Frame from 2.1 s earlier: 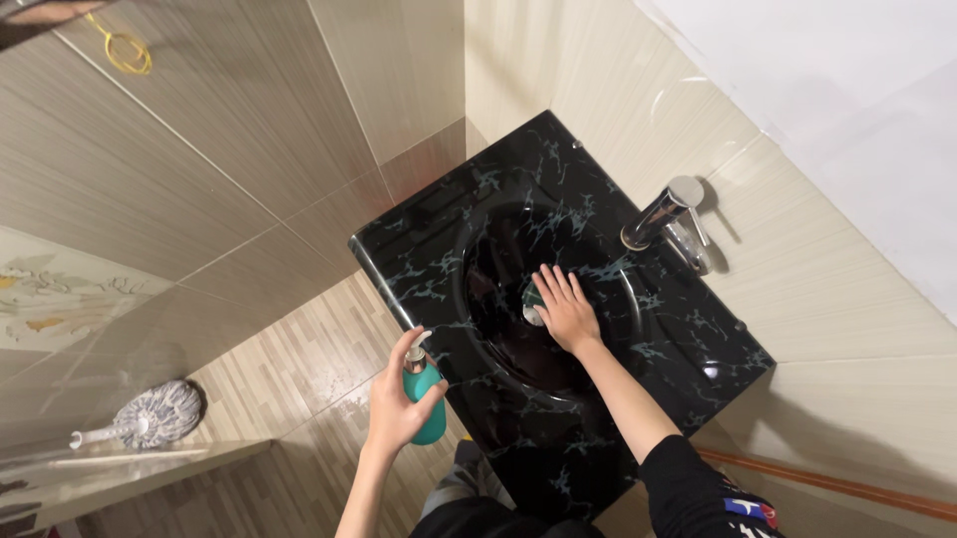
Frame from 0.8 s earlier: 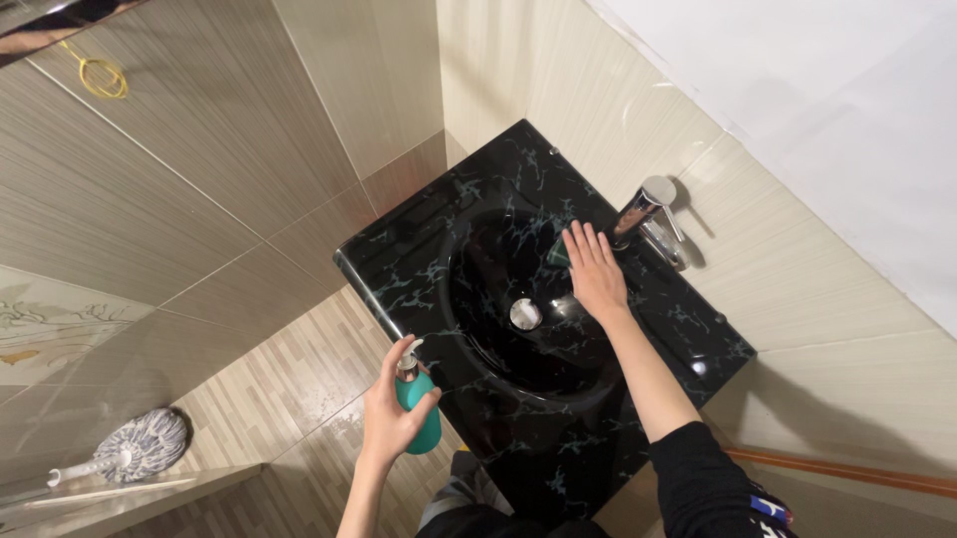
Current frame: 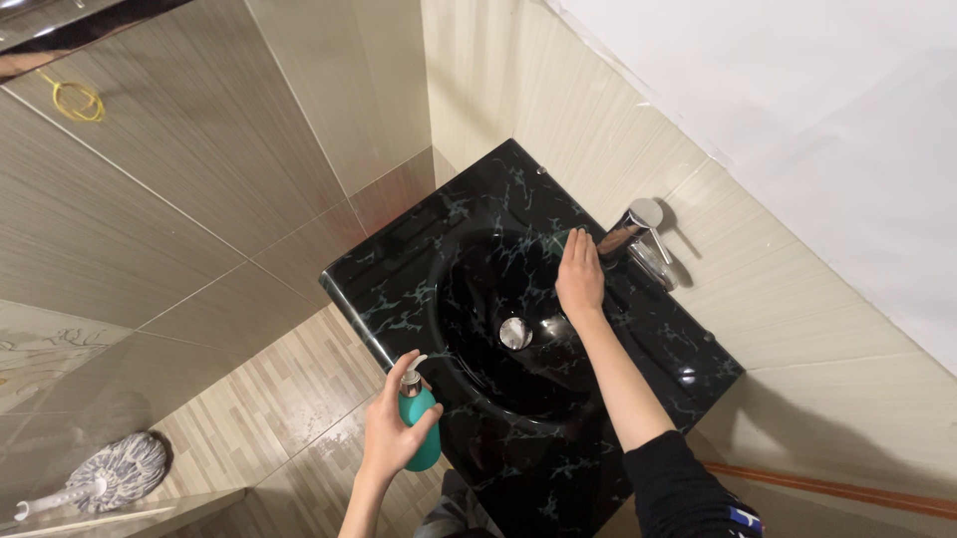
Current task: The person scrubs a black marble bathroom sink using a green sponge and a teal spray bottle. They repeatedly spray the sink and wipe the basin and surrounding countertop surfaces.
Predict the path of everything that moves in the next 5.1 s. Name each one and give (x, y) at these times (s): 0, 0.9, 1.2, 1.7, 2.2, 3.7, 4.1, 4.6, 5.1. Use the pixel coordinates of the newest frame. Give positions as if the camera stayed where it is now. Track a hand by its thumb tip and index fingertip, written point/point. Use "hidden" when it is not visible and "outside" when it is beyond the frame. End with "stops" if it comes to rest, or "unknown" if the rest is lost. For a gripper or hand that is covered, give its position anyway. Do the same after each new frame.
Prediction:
teal spray bottle: (419, 418) (416, 422) (414, 420) (413, 411) (413, 404) (408, 407) (406, 411) (402, 415) (395, 423)
green sponge: (565, 247) (565, 224) (557, 233) (536, 248) (527, 260) (507, 291) (497, 301) (481, 323) (466, 327)
left hand: (437, 410)/(415, 352) (432, 413)/(407, 355) (431, 409)/(406, 353) (429, 400)/(405, 343) (429, 396)/(406, 339) (425, 399)/(399, 345) (422, 401)/(395, 348) (419, 405)/(393, 350) (411, 412)/(383, 357)
right hand: (571, 263)/(578, 231) (557, 228)/(575, 206) (549, 241)/(560, 212) (537, 265)/(539, 227) (528, 277)/(529, 238) (505, 308)/(501, 271) (501, 317)/(484, 287) (483, 339)/(480, 305) (462, 346)/(464, 310)

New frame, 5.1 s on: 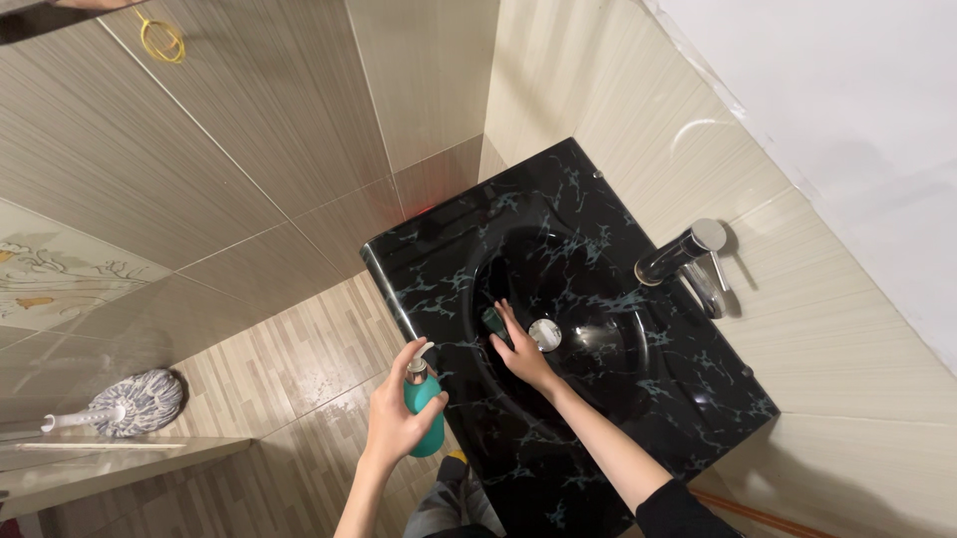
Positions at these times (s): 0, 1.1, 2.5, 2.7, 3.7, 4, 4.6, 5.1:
teal spray bottle: (423, 405) (392, 428) (358, 472) (349, 477) (318, 476) (330, 463) (346, 449) (401, 408)
green sponge: (496, 320) (474, 323) (429, 357) (407, 369) (404, 325) (411, 314) (441, 294) (472, 284)
left hand: (440, 397)/(420, 338) (412, 420)/(387, 360) (379, 460)/(349, 400) (370, 466)/(341, 406) (340, 463)/(312, 402) (349, 450)/(325, 390) (366, 437)/(341, 378) (417, 401)/(401, 341)
right hand: (490, 338)/(497, 303) (471, 340)/(477, 306) (426, 370)/(425, 333) (413, 384)/(406, 346) (401, 339)/(403, 302) (403, 328)/(411, 294) (436, 303)/(448, 274) (474, 290)/(477, 262)

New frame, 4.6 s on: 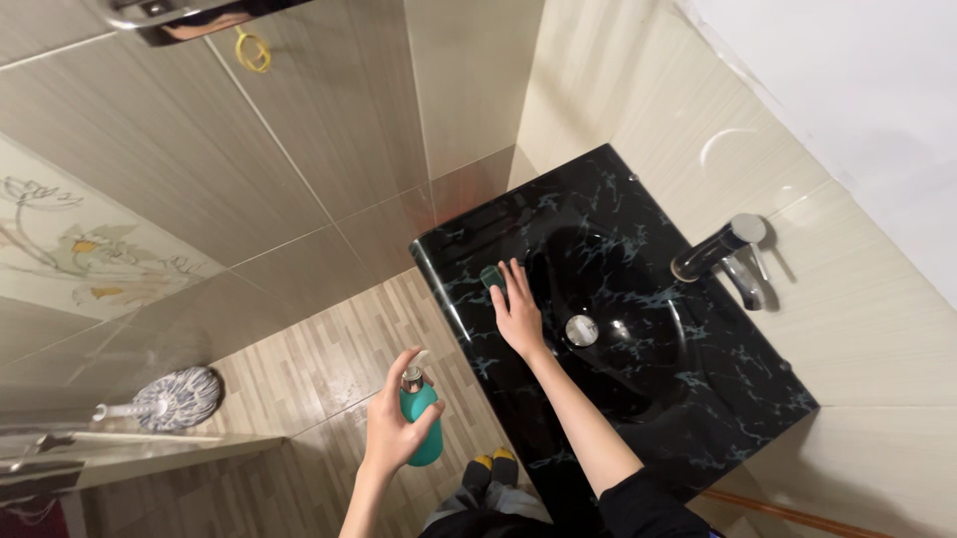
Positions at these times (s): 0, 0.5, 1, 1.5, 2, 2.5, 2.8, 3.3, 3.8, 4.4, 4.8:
teal spray bottle: (420, 414) (469, 378) (491, 360) (500, 350) (499, 349) (498, 356) (497, 358) (498, 367) (517, 368) (528, 375) (511, 353)
green sponge: (495, 279) (523, 271) (535, 263) (554, 252) (577, 247) (605, 233) (620, 222) (650, 208) (652, 207) (649, 208) (644, 206)
left hand: (437, 404)/(416, 347) (484, 372)/(469, 315) (505, 357)/(492, 302) (514, 346)/(503, 293) (512, 346)/(501, 292) (512, 352)/(499, 298) (511, 355)/(499, 300) (512, 361)/(499, 308) (531, 364)/(522, 307) (541, 370)/(531, 311) (528, 351)/(522, 289)
right hand: (492, 287)/(501, 261) (527, 276)/(528, 251) (536, 272)/(545, 244) (548, 263)/(563, 233) (567, 261)/(577, 227) (597, 245)/(606, 212) (611, 229)/(623, 203) (648, 209)/(654, 192) (649, 208)/(658, 190) (642, 211)/(657, 189) (637, 211)/(654, 185)

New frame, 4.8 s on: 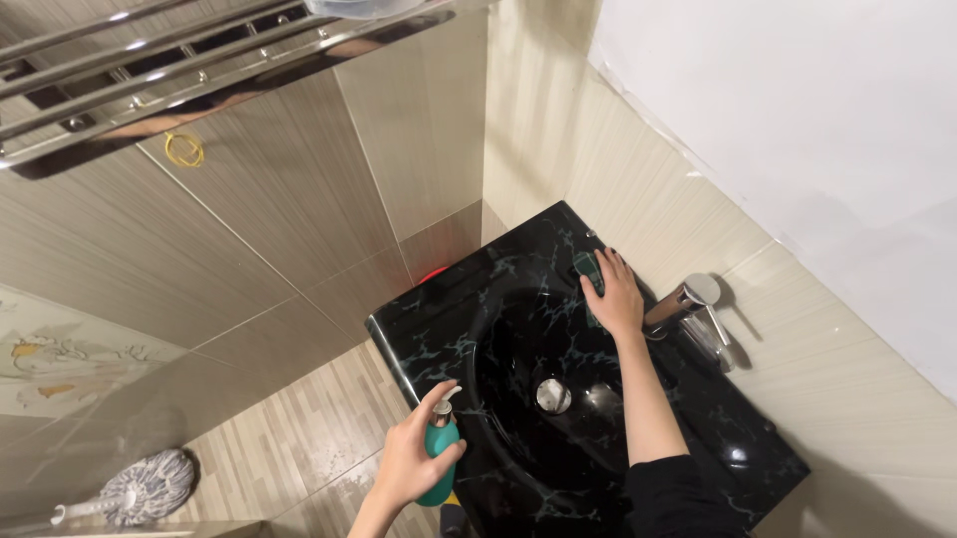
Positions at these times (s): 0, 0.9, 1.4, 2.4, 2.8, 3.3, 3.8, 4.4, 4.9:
teal spray bottle: (440, 451) (421, 418) (406, 429) (389, 439) (389, 439) (386, 442) (376, 441) (357, 445) (337, 449)
green sponge: (591, 271) (588, 263) (562, 264) (502, 298) (481, 314) (461, 333) (427, 347) (392, 383) (376, 381)
left hand: (459, 448)/(451, 378) (441, 416)/(436, 350) (427, 422)/(416, 358) (409, 432)/(396, 368) (407, 433)/(394, 370) (404, 434)/(391, 372) (397, 434)/(380, 371) (375, 433)/(357, 373) (357, 437)/(335, 375)
right hand: (584, 276)/(600, 248) (583, 271)/(596, 244) (557, 271)/(569, 245) (492, 311)/(507, 278) (472, 326)/(486, 292) (455, 346)/(467, 311) (423, 363)/(433, 327) (391, 404)/(384, 371) (375, 394)/(363, 360)

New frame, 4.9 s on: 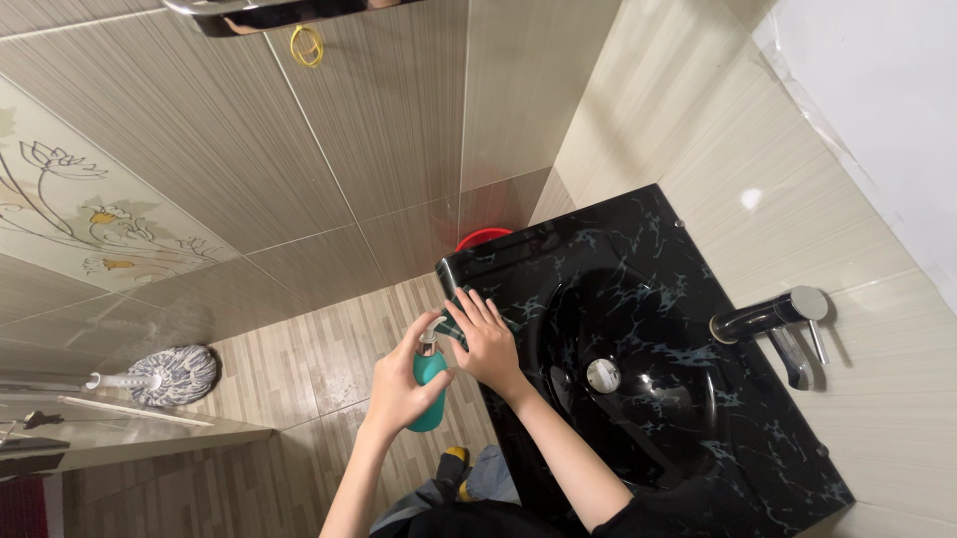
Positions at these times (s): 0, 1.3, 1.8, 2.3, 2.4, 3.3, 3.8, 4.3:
teal spray bottle: (428, 383) (442, 381) (447, 381) (437, 386) (439, 386) (452, 380) (464, 375) (463, 374)
green sponge: (456, 324) (552, 266) (577, 259) (598, 254) (610, 252) (662, 228) (661, 221) (653, 218)
left hand: (448, 375)/(434, 310) (461, 376)/(451, 313) (466, 374)/(457, 312) (457, 379)/(447, 318) (457, 381)/(448, 318) (470, 374)/(461, 313) (478, 370)/(472, 308) (479, 367)/(475, 307)
right hand: (453, 336)/(448, 301) (546, 278)/(559, 247) (570, 270)/(583, 241) (593, 262)/(609, 238) (604, 260)/(622, 238) (659, 232)/(679, 215) (658, 228)/(679, 207) (649, 223)/(666, 198)

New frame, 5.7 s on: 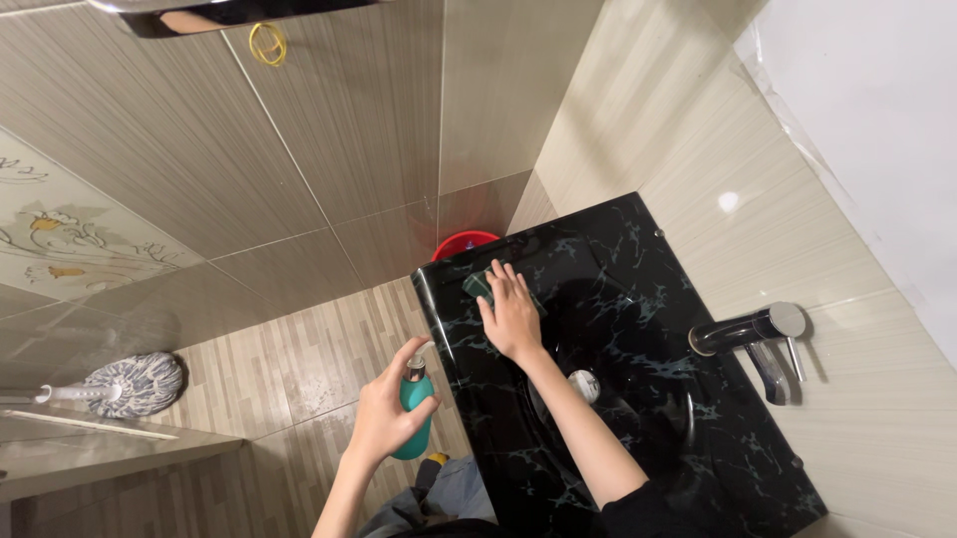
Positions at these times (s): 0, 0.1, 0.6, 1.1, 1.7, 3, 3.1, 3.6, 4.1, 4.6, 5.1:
teal spray bottle: (416, 408) (414, 407) (392, 411) (367, 414) (350, 420) (400, 406) (403, 405) (409, 400) (418, 398) (434, 394) (434, 408)
green sponge: (481, 287) (468, 294) (429, 309) (409, 307) (405, 292) (544, 225) (554, 220) (600, 205) (618, 198) (617, 192) (636, 214)
left hand: (434, 400)/(423, 336) (433, 400)/(421, 336) (412, 401)/(396, 339) (386, 403)/(373, 340) (369, 409)/(353, 345) (419, 400)/(411, 333) (422, 397)/(414, 333) (428, 394)/(420, 331) (436, 392)/(432, 331) (452, 388)/(449, 328) (453, 401)/(448, 338)
right hand: (480, 298)/(490, 273) (467, 306)/(476, 280) (428, 323)/(433, 290) (413, 325)/(408, 293) (408, 305)/(400, 284) (540, 233)/(554, 206) (550, 227)/(563, 201) (595, 213)/(610, 188) (614, 205)/(628, 180) (614, 199)/(627, 175) (632, 222)/(648, 196)

